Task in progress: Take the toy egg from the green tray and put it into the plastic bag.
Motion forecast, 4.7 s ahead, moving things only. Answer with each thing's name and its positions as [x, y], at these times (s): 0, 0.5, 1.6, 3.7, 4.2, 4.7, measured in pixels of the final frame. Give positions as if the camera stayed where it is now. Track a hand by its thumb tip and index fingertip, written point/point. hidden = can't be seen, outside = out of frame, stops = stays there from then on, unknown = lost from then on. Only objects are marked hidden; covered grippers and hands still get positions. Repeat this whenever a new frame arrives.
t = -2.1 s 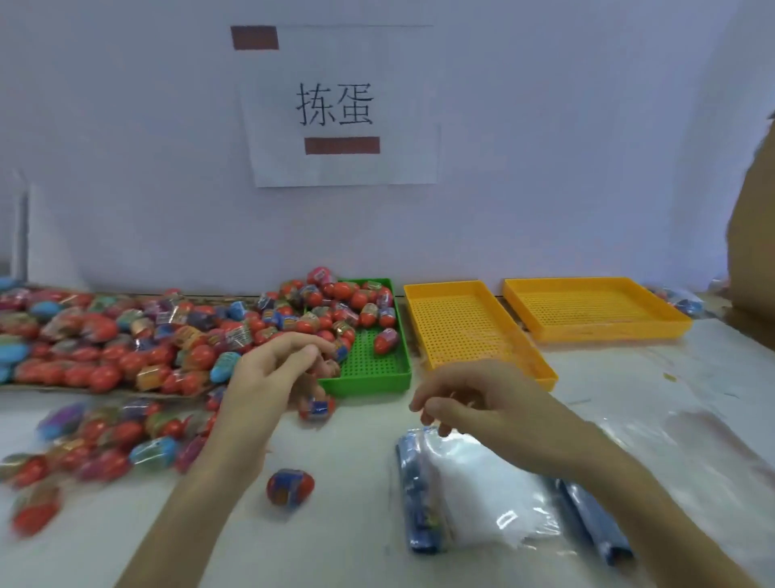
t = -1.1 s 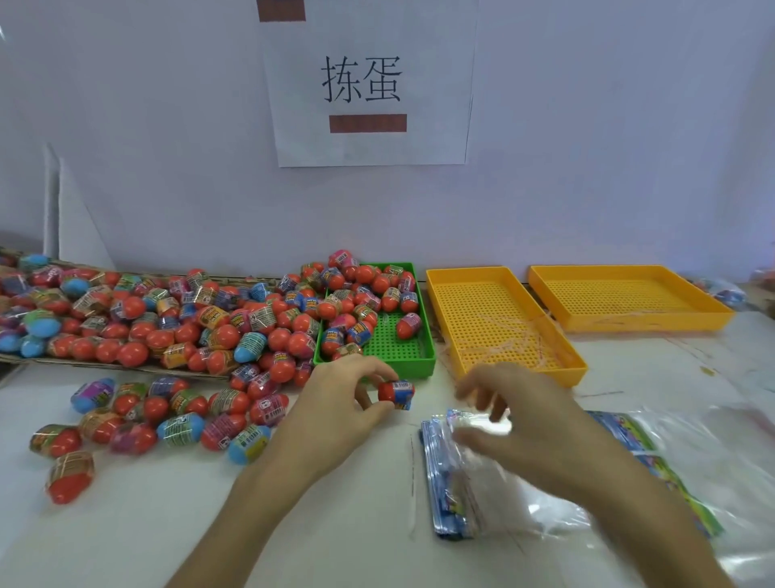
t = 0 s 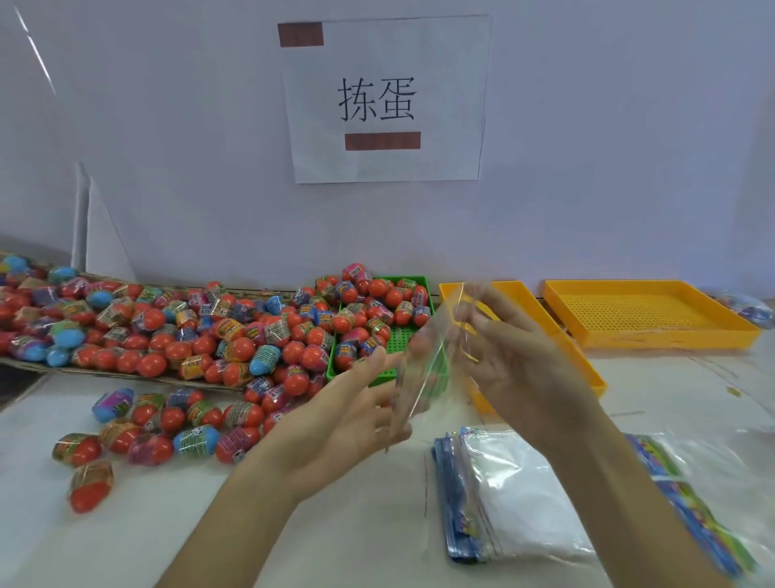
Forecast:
clear plastic bag with colorful header: [424, 364] [395, 352] [396, 354] hidden [325, 369] [309, 364]
left hand: [390, 350]/[423, 357] [356, 349]/[332, 306] [405, 359]/[388, 367] unknown
right hand: [468, 318]/[457, 291] [449, 314]/[438, 324] [406, 353]/[393, 350] unknown

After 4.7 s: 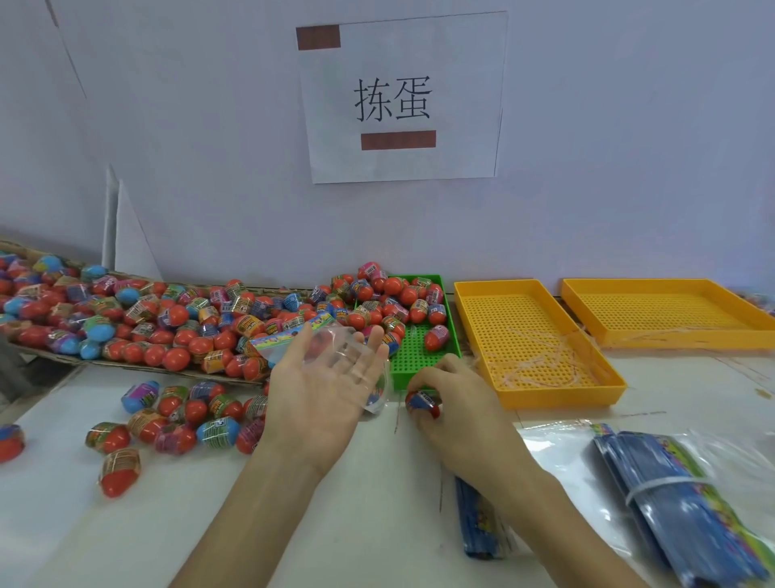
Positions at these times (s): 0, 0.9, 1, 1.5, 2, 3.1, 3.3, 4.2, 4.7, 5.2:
clear plastic bag with colorful header: [327, 358] [334, 360] [326, 356] [293, 349] [309, 349] [325, 352] [323, 352] [329, 347] stops
red toy egg with blue wrapper: [424, 402] [356, 368] [344, 359] [306, 350] [323, 353] [324, 358] [323, 359] [321, 347] [321, 344] [327, 343]
red toy egg with blue wrapper: hidden hidden hidden [364, 405] [371, 361] hidden hidden [349, 359] [354, 355] [358, 352]
red toy egg with pink wrapper: [436, 338] [436, 338] [436, 338] [436, 338] [436, 338] [436, 338] [436, 338] [436, 338] [427, 313] [383, 359]
left hand: [318, 318]/[352, 322] [328, 323]/[371, 331] [324, 320]/[364, 330] [281, 310]/[316, 314] [302, 312]/[330, 314] [324, 318]/[369, 326] [321, 317]/[369, 325] [332, 320]/[364, 322] [324, 319]/[367, 318] [333, 324]/[379, 336]
right hand: [408, 400]/[401, 380] [384, 391]/[362, 368] [395, 387]/[359, 367] [373, 404]/[360, 381] [379, 375]/[381, 345] [383, 419]/[337, 359] [386, 419]/[331, 365] [434, 336]/[420, 310] [426, 326]/[427, 298] [382, 374]/[379, 354]

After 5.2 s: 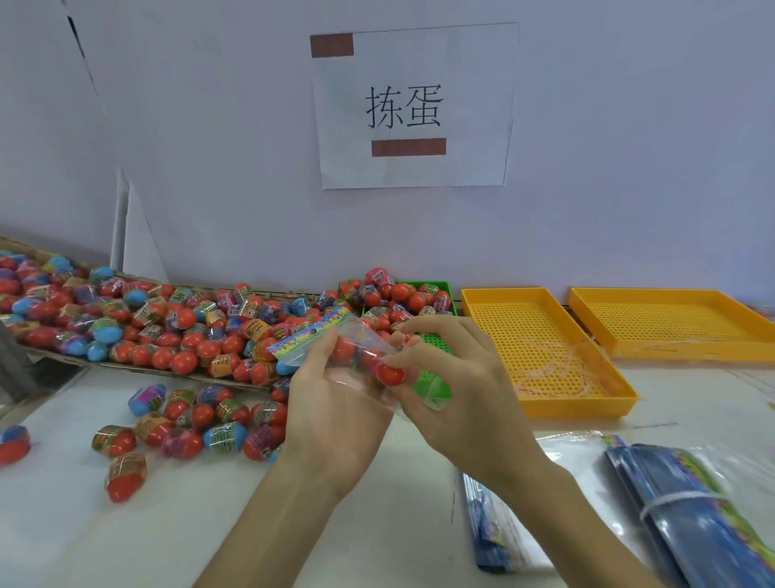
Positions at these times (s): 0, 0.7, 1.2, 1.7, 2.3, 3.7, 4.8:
clear plastic bag with colorful header: [345, 355] [361, 357] [345, 351] [346, 357] [277, 343] [314, 337] [296, 339]
red toy egg with pink wrapper: [395, 366] [393, 343] [371, 336] [375, 345] [287, 342] [339, 330] [330, 323]
red toy egg with green wrapper: [384, 370] [384, 370] [384, 370] [384, 370] [384, 370] [377, 330] [326, 351]
left hand: [344, 330]/[391, 343] [363, 335]/[405, 334] [345, 330]/[391, 326] [362, 340]/[402, 335] [256, 319]/[293, 303] [317, 320]/[371, 313] [327, 324]/[359, 319]
right hand: [393, 382]/[391, 361] [408, 364]/[413, 361] [391, 383]/[374, 366] [392, 388]/[361, 368] [413, 361]/[400, 354] [362, 345]/[381, 324] [372, 358]/[337, 315]

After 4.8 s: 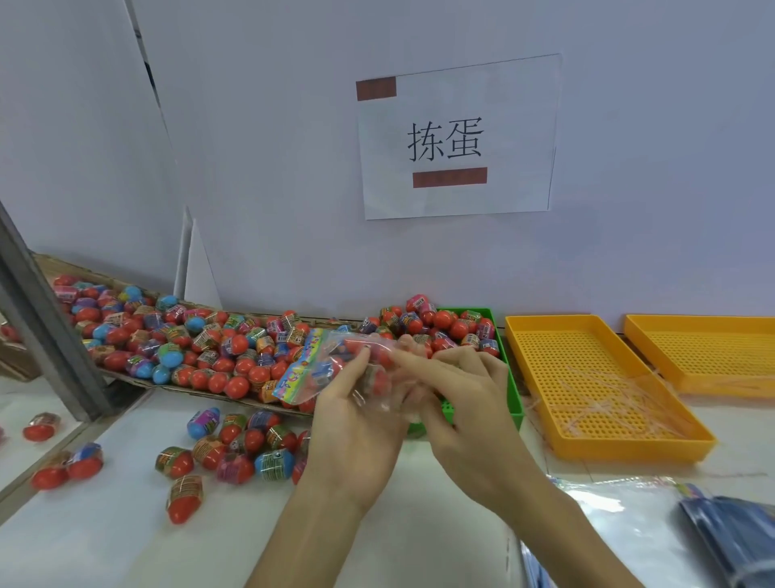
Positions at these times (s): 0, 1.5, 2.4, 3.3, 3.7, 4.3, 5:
clear plastic bag with colorful header: [345, 370] [455, 383] [445, 400] [424, 400] [417, 407] [433, 440] [433, 450]
red toy egg with blue wrapper: hidden [456, 407] [463, 429] [445, 430] [435, 441] [431, 469] [426, 484]
red toy egg with blue wrapper: hidden hidden [434, 435] [412, 433] [399, 441] hidden hidden
red toy egg with pink wrapper: [378, 354] [439, 360] [427, 397] [401, 394] [395, 400] hidden hidden
red toy egg with green wrapper: [374, 382] [465, 356] [457, 403] [435, 390] [429, 402] [445, 436] [441, 448]
thin clear adhesive backing strip: hidden hidden [436, 323] [420, 329] [419, 337] [429, 360] [433, 367]
left hand: [374, 354]/[405, 349] [448, 365]/[452, 353] [428, 360]/[437, 352] [385, 348]/[403, 349] [383, 346]/[397, 347] [423, 368]/[438, 366] [428, 377]/[446, 388]
right hand: [419, 391]/[385, 346] [488, 328]/[491, 341] [436, 366]/[450, 375] [436, 368]/[460, 380] [450, 350]/[452, 369] [439, 366]/[437, 356] [438, 373]/[432, 367]

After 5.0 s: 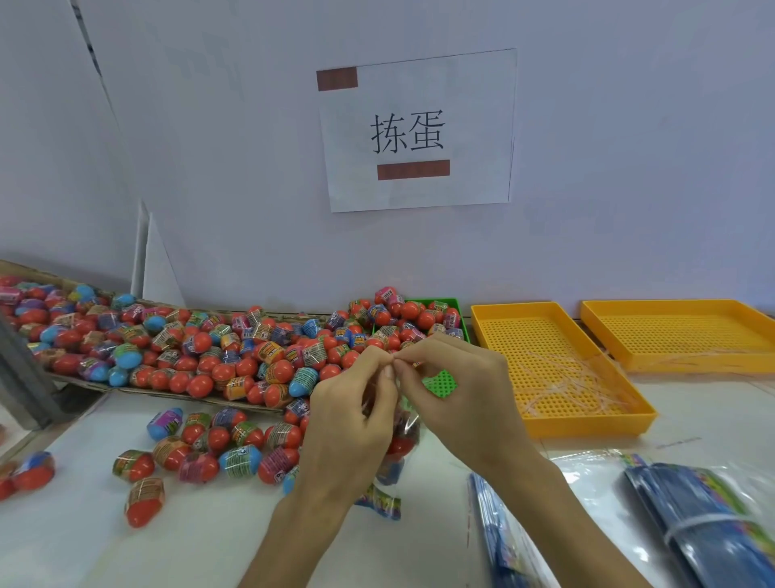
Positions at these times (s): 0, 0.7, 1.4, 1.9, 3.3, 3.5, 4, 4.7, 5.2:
clear plastic bag with colorful header: [395, 436] [402, 440] [364, 401] [348, 398] [435, 403] [427, 401] [421, 397] [444, 408] [445, 412]
red toy egg with blue wrapper: [389, 469] [385, 475] [377, 429] [373, 422] [459, 428] [452, 420] [444, 418] [472, 420] [472, 421]
red toy egg with blue wrapper: hidden hidden [347, 435] [340, 431] [421, 429] [416, 426] [407, 422] [434, 424] [434, 429]
red toy egg with pink wrapper: hidden hidden [341, 390] [328, 385] [417, 382] [408, 380] [402, 377] [429, 376] [425, 381]
red toy egg with green wrapper: [403, 434] [402, 445] [370, 395] [358, 389] [449, 385] [443, 379] [440, 376] [464, 378] [459, 379]
thin clear adhesive backing strip: [395, 356] [411, 363] [534, 314] hidden hidden hidden hidden hidden hidden
left hand: [389, 366]/[407, 376] [403, 371]/[421, 372] [309, 333]/[334, 335] [290, 333]/[317, 332] [398, 361]/[406, 359] [390, 357]/[398, 355] [380, 350]/[392, 356] [407, 366]/[411, 350] [402, 372]/[410, 372]
right hand: [400, 361]/[393, 357] [415, 364]/[419, 371] [551, 299]/[546, 304] [513, 273]/[496, 275] [465, 353]/[463, 365] [458, 353]/[450, 355] [463, 356]/[457, 358] [475, 353]/[474, 358] [473, 350]/[482, 361]

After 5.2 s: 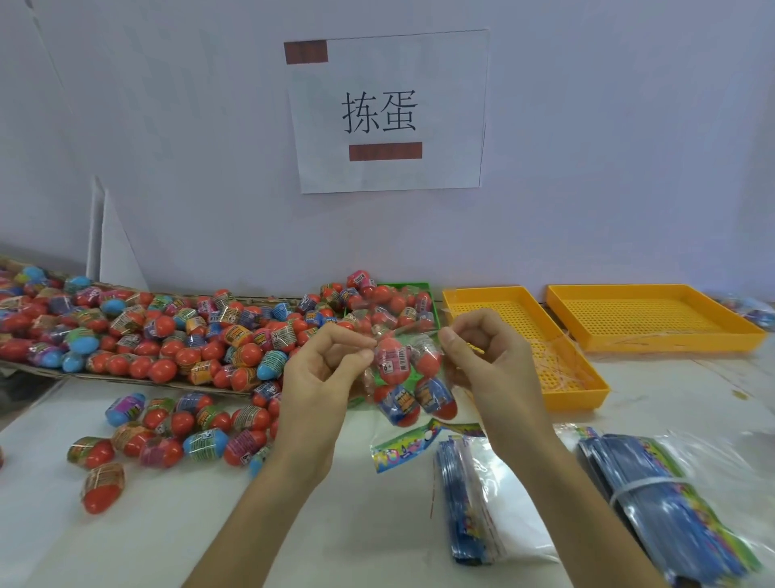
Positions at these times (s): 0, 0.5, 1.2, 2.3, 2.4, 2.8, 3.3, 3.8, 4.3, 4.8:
clear plastic bag with colorful header: [411, 390] [415, 397] [386, 413] [414, 402] [401, 389] [419, 374] [423, 384] [422, 397] [404, 370] [398, 381]
red toy egg with blue wrapper: [436, 398] [443, 400] [413, 426] [442, 400] [432, 388] [434, 377] hidden hidden hidden hidden
red toy egg with blue wrapper: [400, 406] [402, 411] [364, 428] [394, 411] [377, 395] [416, 388] hidden hidden hidden hidden
red toy egg with pink wrapper: [391, 360] [392, 365] [367, 384] [382, 365] [376, 350] [392, 345] [418, 347] [414, 352] [387, 339] [383, 344]
red toy egg with green wrapper: [425, 358] [428, 360] [406, 376] [425, 366] [417, 353] [422, 346] [420, 343] [419, 341] [418, 338] [414, 350]
left hand: [370, 352]/[376, 351] [374, 353]/[386, 344] [354, 359]/[350, 376] [385, 365]/[343, 369] [375, 356]/[339, 356] [395, 365]/[374, 361] [418, 365]/[387, 316] [414, 366]/[410, 335] [399, 363]/[396, 334] [391, 360]/[398, 345]
right hand: [439, 330]/[447, 340] [443, 338]/[433, 332] [434, 342]/[418, 344] [417, 346]/[414, 329] [427, 340]/[401, 309] [497, 317]/[484, 261] [399, 351]/[384, 328] [382, 370]/[370, 345] [435, 327]/[434, 295] [428, 340]/[399, 344]

